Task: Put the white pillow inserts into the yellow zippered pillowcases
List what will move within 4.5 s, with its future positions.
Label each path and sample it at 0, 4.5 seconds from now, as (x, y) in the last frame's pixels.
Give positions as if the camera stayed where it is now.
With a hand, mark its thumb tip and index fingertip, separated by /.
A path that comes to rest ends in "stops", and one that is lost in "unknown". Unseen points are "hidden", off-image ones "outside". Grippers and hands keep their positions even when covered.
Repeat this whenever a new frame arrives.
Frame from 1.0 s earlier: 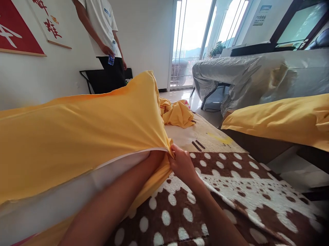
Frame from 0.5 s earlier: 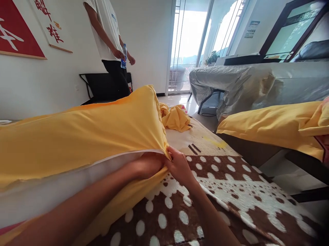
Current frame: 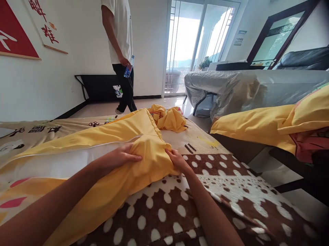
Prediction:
yellow zippered pillowcase: (98, 178) (136, 205)
white pillow insert: (62, 163) (131, 144)
left hand: (145, 155)/(147, 145) (84, 209)/(93, 204)

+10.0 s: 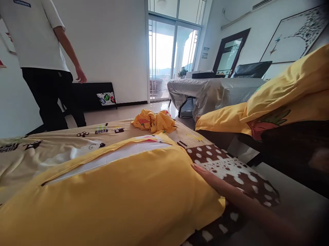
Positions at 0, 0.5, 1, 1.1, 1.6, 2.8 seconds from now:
yellow zippered pillowcase: (113, 195) (110, 190) (132, 163) (132, 163) (154, 166) (148, 162)
white pillow insert: (118, 154) (111, 152) (130, 138) (130, 138) (112, 154) (113, 156)
right hand: (190, 162)/(182, 165) (180, 162)/(179, 166) (167, 121)/(166, 118) (156, 112)/(156, 110) (148, 143)/(145, 135) (161, 133)/(158, 131)

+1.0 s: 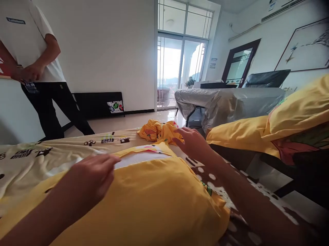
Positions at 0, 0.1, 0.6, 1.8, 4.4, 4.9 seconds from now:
yellow zippered pillowcase: (129, 202) (129, 202) (159, 191) (152, 184) (159, 177) (157, 181)
white pillow insert: (134, 159) (134, 159) (113, 172) (115, 173) hidden (113, 176)
left hand: (124, 160)/(130, 160) (141, 153)/(145, 155) (160, 171)/(160, 174) (167, 164)/(165, 166) unknown
right hand: (175, 136)/(174, 133) (163, 126)/(163, 123) (153, 160)/(150, 149) (168, 147)/(164, 145) (172, 147)/(167, 140) (171, 146)/(166, 141)

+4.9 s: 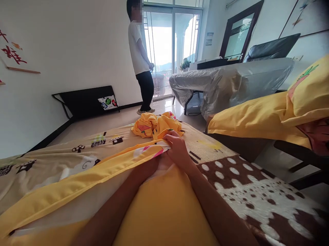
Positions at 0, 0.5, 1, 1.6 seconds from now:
white pillow insert: (93, 200) (99, 196) (97, 200) (94, 201)
left hand: (161, 153)/(163, 150) (167, 158)/(170, 161) (165, 159)/(170, 155) (164, 151)/(166, 147)

